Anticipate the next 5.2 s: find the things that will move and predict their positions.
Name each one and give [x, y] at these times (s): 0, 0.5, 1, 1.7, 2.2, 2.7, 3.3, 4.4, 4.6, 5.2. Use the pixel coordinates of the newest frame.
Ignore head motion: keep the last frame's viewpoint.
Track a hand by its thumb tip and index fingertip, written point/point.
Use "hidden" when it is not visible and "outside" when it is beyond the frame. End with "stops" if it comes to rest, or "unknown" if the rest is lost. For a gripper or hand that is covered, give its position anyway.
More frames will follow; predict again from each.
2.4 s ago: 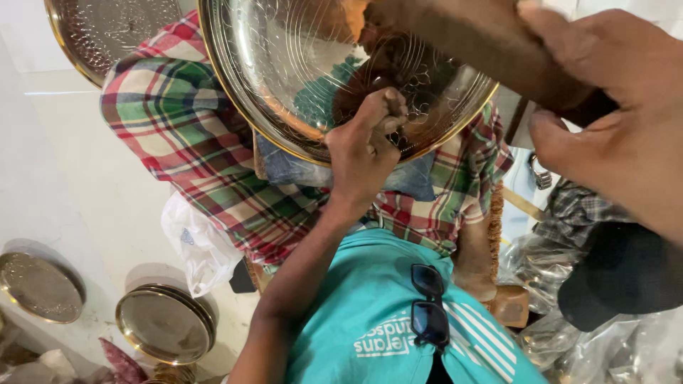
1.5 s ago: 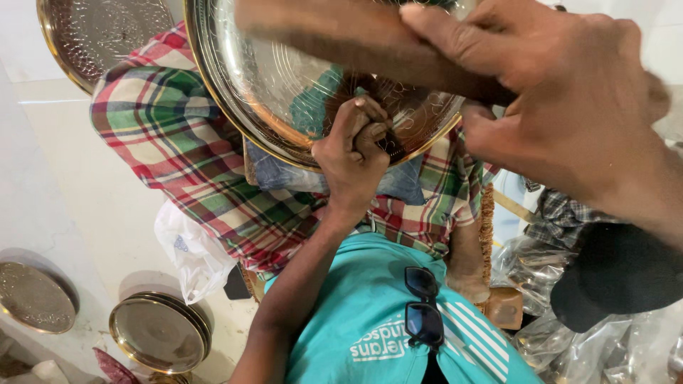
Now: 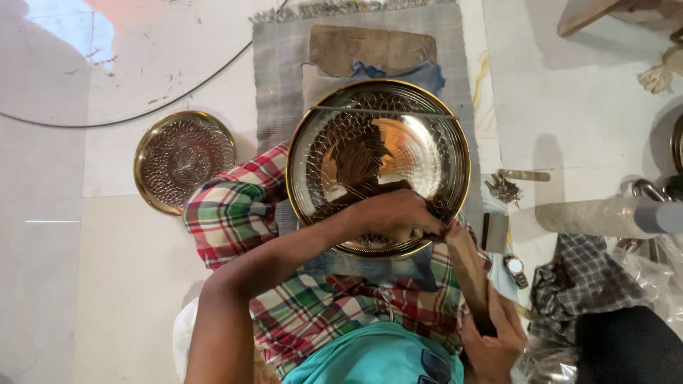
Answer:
large engraved gold-rimmed metal tray: [378, 166] [367, 166] [350, 166] [335, 174] [335, 174] [335, 174] [335, 174] [327, 183] stops
wooden mallet stick: [479, 299] [491, 181] [453, 205] [438, 241] [384, 192] [365, 198] [355, 196] [421, 313] [423, 316] [403, 210]
small metal engraving chisel: hidden hidden hidden [355, 230] [329, 240] [317, 245] [319, 245] [346, 257] [349, 257] [338, 251]
left hand: [416, 229]/[449, 237] [321, 201]/[330, 194] [285, 156]/[286, 148] [339, 240]/[356, 219] [331, 249]/[330, 219] [316, 240]/[313, 226] [318, 254]/[320, 228] [343, 254]/[375, 248] [350, 259]/[379, 251] [336, 258]/[339, 233]
right hand: [471, 307]/[494, 282] [460, 197]/[468, 193] [422, 226]/[441, 219] [432, 257]/[437, 218] [402, 218]/[378, 168] [376, 219]/[344, 181] [372, 223]/[346, 172] [417, 332]/[428, 296] [414, 326]/[433, 297] [424, 233]/[397, 194]

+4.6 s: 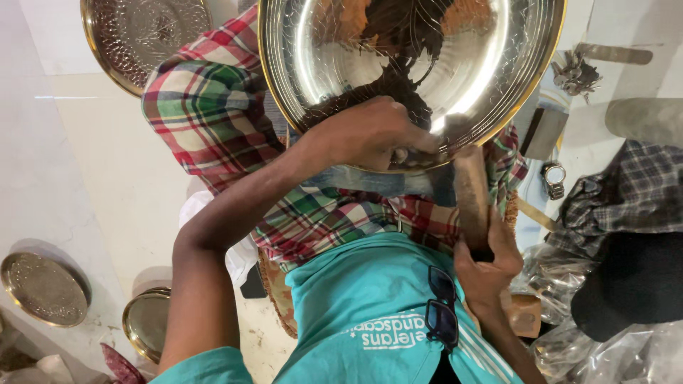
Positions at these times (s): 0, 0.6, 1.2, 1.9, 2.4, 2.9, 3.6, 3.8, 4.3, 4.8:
large engraved gold-rimmed metal tray: [411, 41] [422, 29] [422, 29] [422, 29] [422, 29] [422, 29] [422, 29] [422, 29] [400, 30] [406, 28]
wooden mallet stick: [476, 224] [505, 95] [496, 93] [466, 83] [484, 85] [429, 55] [434, 55] [434, 81] [498, 132] [508, 112]
small metal engraving chisel: [399, 156] [386, 147] [382, 145] [393, 144] [387, 143] [383, 144] [384, 130] [381, 126] [374, 113] hidden
left hand: [400, 157]/[441, 150] [382, 155]/[390, 123] [379, 152]/[377, 125] [386, 152]/[399, 121] [392, 153]/[390, 124] [389, 145]/[382, 120] [382, 139]/[385, 105] [380, 131]/[385, 105] [386, 123]/[381, 104] [391, 116]/[390, 94]
right hand: [463, 233]/[493, 205] [530, 132]/[503, 68] [492, 114]/[432, 79] [490, 121]/[442, 49] [484, 106]/[410, 72] [448, 100]/[402, 3] [455, 97]/[397, 7] [452, 119]/[402, 47] [447, 137]/[462, 129] [450, 124]/[458, 119]

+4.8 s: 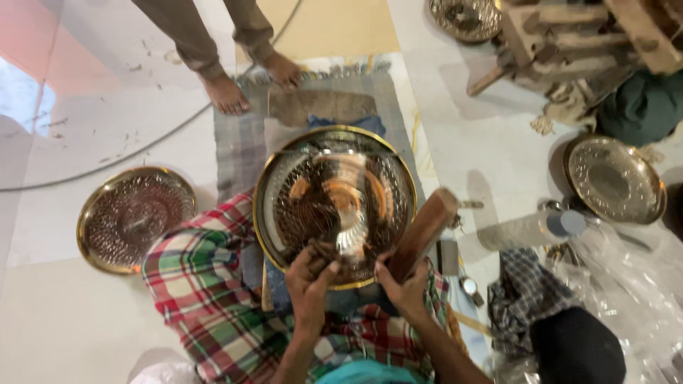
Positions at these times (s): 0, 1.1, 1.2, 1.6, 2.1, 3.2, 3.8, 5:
wooden mallet stick: [412, 251] [391, 244] [387, 239] [396, 277] [424, 287] [399, 228] [383, 221] [350, 225]
small metal engraving chisel: hidden [328, 237] [331, 238] [342, 240] [350, 247] [332, 253] [326, 262] [327, 269]
left hand: [335, 261]/[332, 248] [319, 245]/[320, 222] [327, 234]/[328, 213] [338, 239]/[360, 225] [351, 246]/[377, 242] [328, 258]/[338, 231] [329, 264]/[324, 246] [323, 266]/[325, 263]
right hand: [378, 265]/[383, 261] [388, 281]/[388, 250] [384, 277]/[388, 241] [389, 308]/[399, 267] [410, 316]/[431, 282] [421, 249]/[391, 217] [393, 245]/[352, 220] [345, 265]/[356, 215]

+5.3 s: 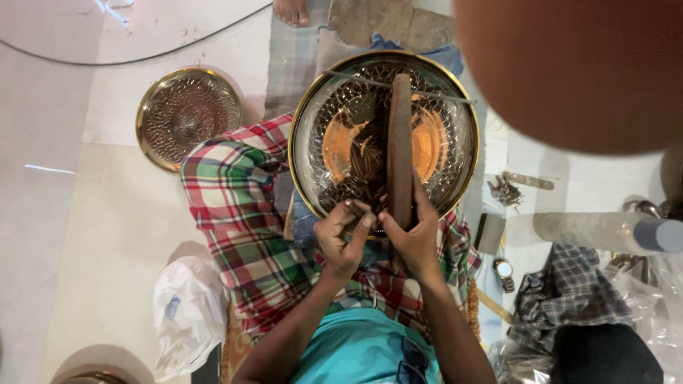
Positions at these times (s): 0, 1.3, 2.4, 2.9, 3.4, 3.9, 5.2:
wooden mallet stick: [400, 174] [433, 194] [441, 208] [443, 229] [458, 187] [429, 182] [429, 175]
small metal engraving chisel: [363, 209] [372, 186] [384, 198] [378, 199] [372, 199] [366, 200] [372, 199]
left hand: [369, 214]/[367, 211] [364, 188]/[377, 175] [372, 201]/[397, 181] [370, 190]/[401, 180] [368, 194]/[394, 175] [364, 206]/[370, 186] [366, 205]/[380, 187]
right hand: [383, 214]/[408, 168] [421, 232]/[442, 187] [449, 242]/[452, 195] [431, 266]/[455, 225] [456, 220]/[474, 169] [453, 216]/[412, 170] [447, 207]/[432, 153]

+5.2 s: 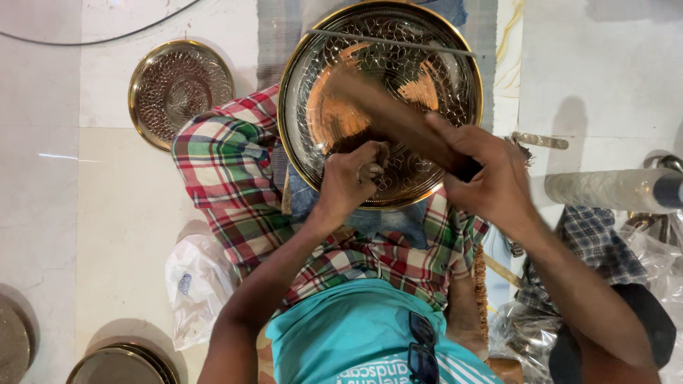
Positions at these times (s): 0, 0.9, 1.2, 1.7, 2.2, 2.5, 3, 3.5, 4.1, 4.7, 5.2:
wooden mallet stick: [432, 139] [456, 174] [464, 184] [435, 189] [392, 161] [360, 147] [379, 133] [377, 212] [443, 174] [448, 180] [452, 157]
left hand: [368, 175]/[381, 155] [384, 172]/[412, 164] [382, 171]/[409, 168] [383, 177]/[398, 164] [381, 167]/[397, 152] [381, 180]/[399, 156] [387, 174]/[392, 157] [375, 150]/[389, 139] [361, 158]/[385, 140] [363, 167]/[390, 141] [360, 180]/[385, 151]
right hand: [452, 172]/[434, 115] [448, 224]/[464, 177] [466, 229]/[484, 173] [439, 216]/[447, 170] [409, 199]/[407, 138] [384, 182]/[354, 115] [390, 169]/[380, 104] [393, 237]/[374, 190] [428, 209]/[449, 163] [444, 214]/[460, 171] [465, 196]/[468, 144]

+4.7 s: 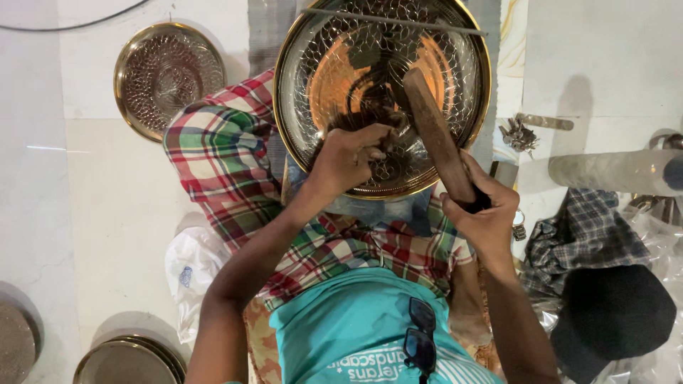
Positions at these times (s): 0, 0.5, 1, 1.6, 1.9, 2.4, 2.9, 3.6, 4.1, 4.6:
wooden mallet stick: [450, 165] [455, 142] [436, 138] [423, 128] [420, 132] [423, 122] [469, 179] [466, 244] [434, 150] [435, 141]
small metal engraving chisel: [376, 151] [375, 159] [363, 167] [356, 172] [357, 176] [367, 169] [383, 174] [378, 149] [371, 171] [359, 168]
left hand: [363, 155]/[390, 126] [359, 168]/[385, 137] [362, 178]/[364, 140] [355, 176]/[351, 162] [359, 179]/[356, 162] [362, 185]/[367, 160] [378, 174]/[410, 152] [383, 148]/[392, 138] [363, 186]/[372, 151] [352, 170]/[354, 154]
right hand: [446, 201]/[463, 156] [469, 182]/[472, 128] [466, 170]/[421, 122] [429, 153]/[377, 107] [420, 167]/[374, 120] [439, 151]/[414, 78] [469, 217]/[471, 167] [439, 266]/[477, 232] [449, 187]/[452, 136] [460, 169]/[437, 120]

